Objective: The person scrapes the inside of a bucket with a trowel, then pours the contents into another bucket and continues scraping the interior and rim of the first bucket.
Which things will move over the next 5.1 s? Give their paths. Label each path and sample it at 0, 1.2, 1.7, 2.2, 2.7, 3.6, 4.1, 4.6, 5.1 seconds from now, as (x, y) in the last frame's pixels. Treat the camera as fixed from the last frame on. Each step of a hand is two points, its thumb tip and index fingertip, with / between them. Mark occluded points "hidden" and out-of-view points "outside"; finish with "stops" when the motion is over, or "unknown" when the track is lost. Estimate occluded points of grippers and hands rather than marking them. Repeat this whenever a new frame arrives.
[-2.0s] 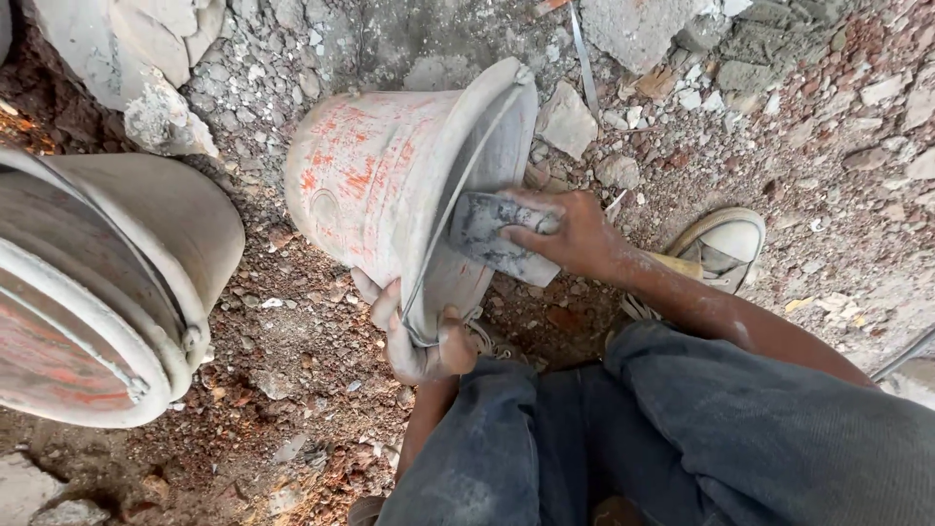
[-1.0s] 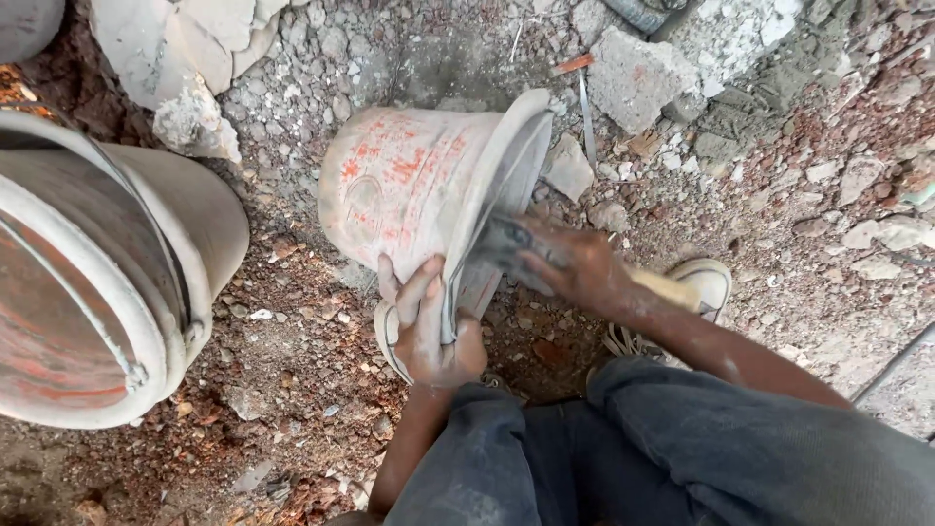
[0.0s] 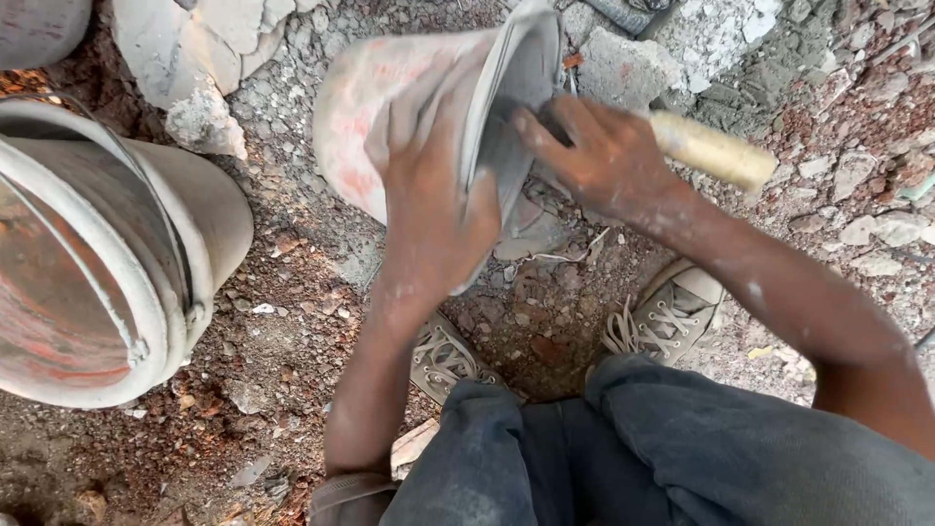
cement-coated orange bucket: (441, 131) (423, 150) (420, 142) (410, 158) (427, 154) (427, 138) (420, 135) (414, 133) (427, 121)
trowel with wooden handle: (621, 131) (480, 268) (538, 134) (488, 246) (509, 170) (491, 158) (491, 174) (510, 183) (588, 119)
left hand: (473, 177)/(481, 59) (421, 265)/(399, 228) (421, 257)/(413, 190) (422, 257)/(396, 235) (426, 249)/(415, 171) (422, 224)/(409, 139) (419, 221)/(404, 134) (422, 223)/(410, 139) (448, 204)/(444, 114)
right hand: (534, 123)/(519, 107) (427, 224)/(419, 189) (469, 146)/(460, 131) (413, 237)/(405, 214) (459, 200)/(437, 183) (416, 196)/(420, 171) (439, 201)/(434, 187) (453, 211)/(427, 187) (496, 151)/(473, 122)

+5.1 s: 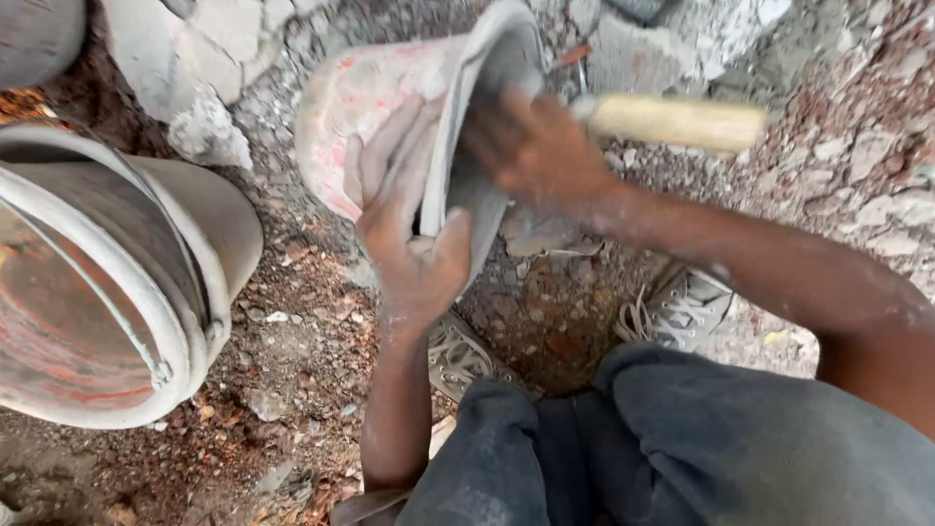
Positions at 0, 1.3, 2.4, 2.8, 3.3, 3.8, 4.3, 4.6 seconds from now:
cement-coated orange bucket: (424, 131) (414, 128) (404, 153) (417, 181) (442, 130) (455, 128) (448, 110) (457, 85)
trowel with wooden handle: (592, 114) (611, 136) (564, 245) (589, 190) (579, 152) (536, 233) (599, 117) (574, 115)
left hand: (450, 215)/(440, 123) (444, 205)/(438, 111) (415, 255)/(394, 185) (402, 293)/(299, 305) (401, 242)/(430, 191) (433, 244)/(441, 219) (418, 256)/(367, 192) (436, 235)/(431, 175)
right hand: (499, 151)/(473, 122) (544, 128)/(516, 91) (493, 252)/(465, 239) (504, 209)/(471, 171) (492, 159)/(491, 136) (451, 235)/(439, 213) (512, 94)/(487, 46) (480, 83)/(491, 70)

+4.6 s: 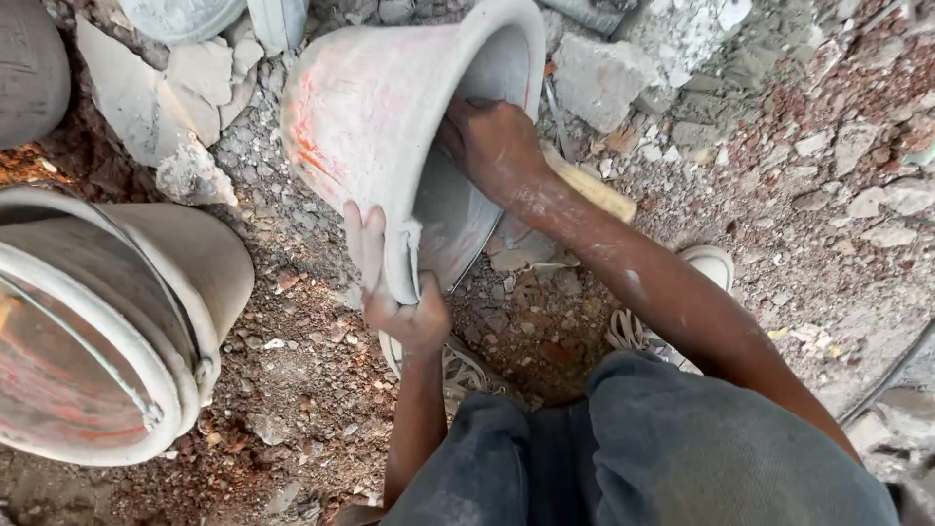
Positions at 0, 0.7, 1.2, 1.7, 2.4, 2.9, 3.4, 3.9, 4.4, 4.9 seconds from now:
cement-coated orange bucket: (413, 139) (401, 138) (401, 143) (404, 145) (409, 156) (398, 163) (415, 195) (389, 202) (404, 199) (393, 191)
trowel with wooden handle: (533, 150) (524, 135) (499, 218) (523, 166) (539, 152) (457, 201) (520, 234) (570, 173) (496, 225) (499, 214)
left hand: (410, 275)/(397, 222) (406, 271)/(390, 225) (387, 253)/(385, 218) (402, 250)/(400, 229) (404, 274)/(400, 233) (410, 277)/(353, 251) (476, 223)/(399, 99) (351, 298)/(336, 226) (381, 304)/(366, 267) (380, 303)/(364, 280)
right hand: (442, 131)/(451, 118) (447, 121)/(436, 95) (405, 208)/(407, 191) (458, 153)/(454, 140) (471, 148)/(458, 123) (419, 201)/(415, 158) (469, 231)/(467, 219) (482, 174)/(443, 132) (409, 222)/(403, 207) (421, 221)/(420, 213)

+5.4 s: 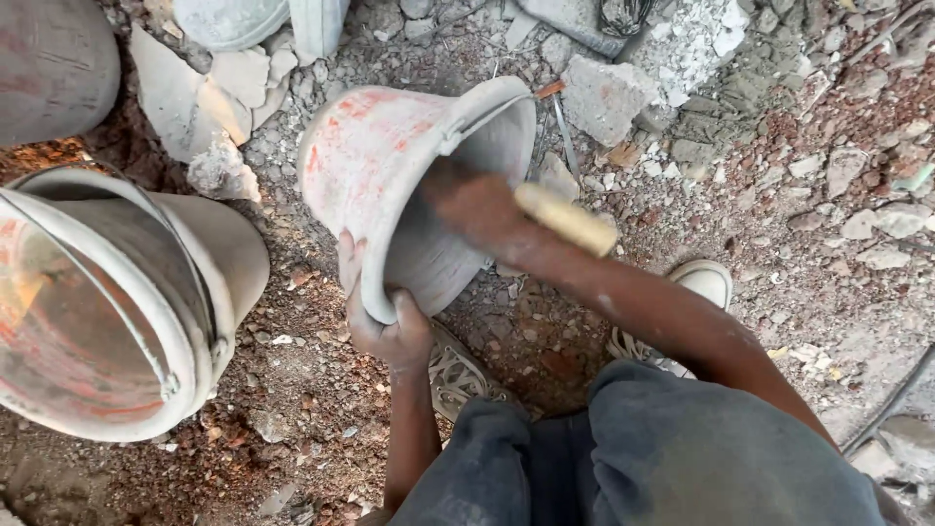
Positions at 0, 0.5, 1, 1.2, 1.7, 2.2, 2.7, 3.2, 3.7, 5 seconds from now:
cement-coated orange bucket: (413, 183) (268, 172) (293, 167) (261, 214) (497, 226) (487, 207) (483, 209) (483, 182) (519, 168) (515, 165)
trowel with wooden handle: (514, 197) (652, 214) (782, 212) (783, 222) (667, 242) (540, 197) (559, 186) (583, 140) (631, 137) (601, 164)
left hand: (389, 293)/(360, 251) (381, 292)/(355, 273) (386, 275)/(429, 184) (279, 365)/(191, 278) (412, 271)/(398, 166) (406, 199)/(391, 108) (409, 212)/(389, 106) (417, 156)/(423, 51) (547, 102)/(586, 34) (519, 119)/(576, 35)
right hand: (447, 196)/(434, 177) (640, 199)/(651, 168) (792, 206)/(828, 180) (782, 217)/(828, 201) (576, 253)/(558, 229) (488, 223)/(448, 193) (495, 215)/(459, 180) (530, 182)/(480, 170) (577, 196)/(557, 180) (541, 192)/(535, 180)

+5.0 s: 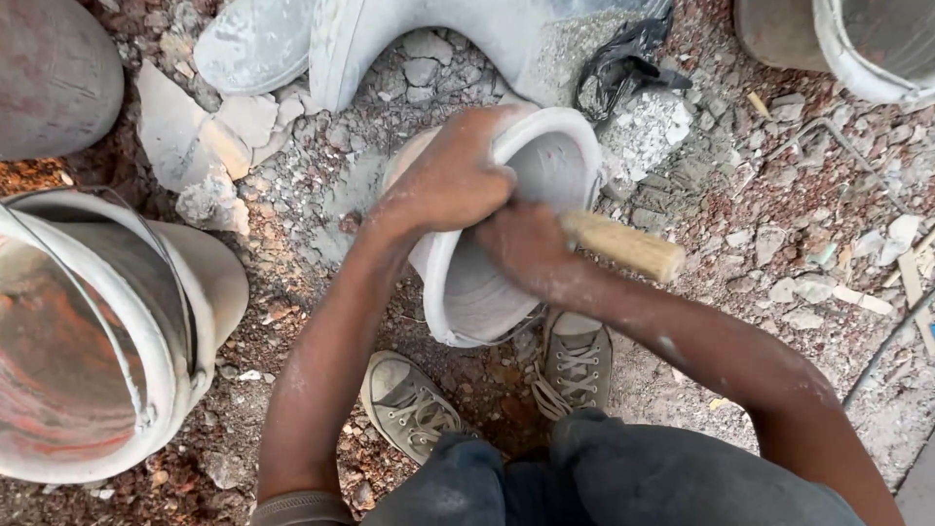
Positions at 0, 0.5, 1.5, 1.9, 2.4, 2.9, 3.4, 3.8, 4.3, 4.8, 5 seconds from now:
trowel with wooden handle: (562, 224) (582, 212) (537, 244) (537, 250) (558, 213) (559, 246) (566, 275) (545, 277) (570, 250) (562, 245) (554, 279)
left hand: (498, 183)/(541, 122) (521, 170)/(549, 118) (528, 179)/(557, 143) (525, 174)/(529, 140) (508, 154)/(501, 157) (515, 165)/(511, 120) (531, 203)/(545, 137) (464, 258)/(468, 185) (434, 328)/(436, 291) (455, 333)/(456, 299) (440, 330)/(433, 297)
right hand: (512, 247)/(506, 236) (516, 235)/(520, 226) (507, 236)/(504, 219) (510, 247)/(516, 235) (516, 215)/(514, 195) (518, 267)/(511, 248) (486, 269)/(492, 257) (486, 277)/(482, 245) (495, 260)/(488, 233) (490, 269)/(489, 251) (488, 296)/(480, 274)

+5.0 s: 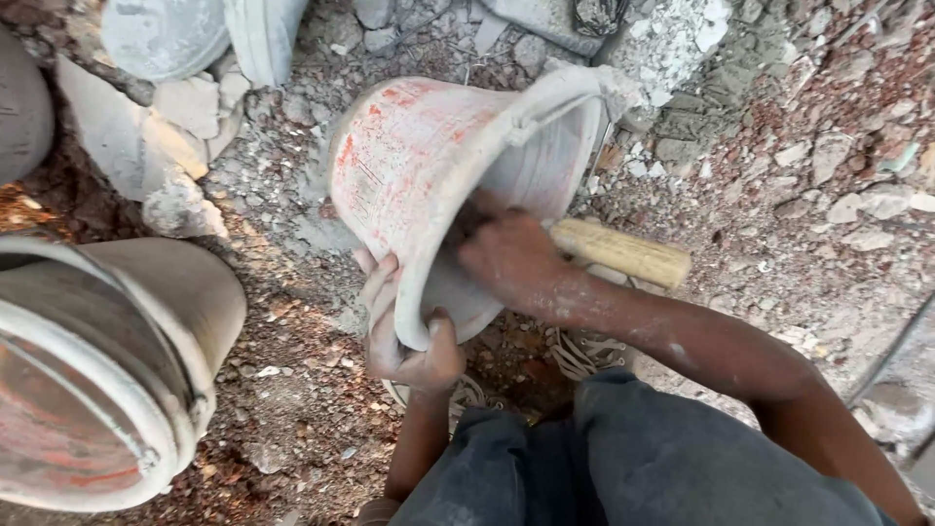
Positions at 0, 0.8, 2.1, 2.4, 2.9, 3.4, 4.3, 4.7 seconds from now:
cement-coated orange bucket: (465, 193) (457, 178) (406, 185) (412, 212) (419, 202) (421, 182) (419, 182) (425, 173)
trowel with wooden handle: (555, 232) (545, 229) (526, 223) (573, 200) (548, 190) (540, 179) (543, 174) (522, 146)
left hand: (426, 314)/(411, 281) (426, 314)/(405, 276) (317, 290)/(255, 236) (371, 324)/(308, 310) (410, 319)/(347, 274) (409, 314)/(361, 254) (404, 312)/(331, 271) (394, 302)/(325, 259)
right hand: (481, 259)/(469, 234) (456, 239)/(451, 217) (437, 227)/(432, 190) (483, 181)/(448, 135) (465, 190)/(450, 161) (457, 196)/(455, 190) (439, 181)/(426, 147) (423, 163)/(387, 120)

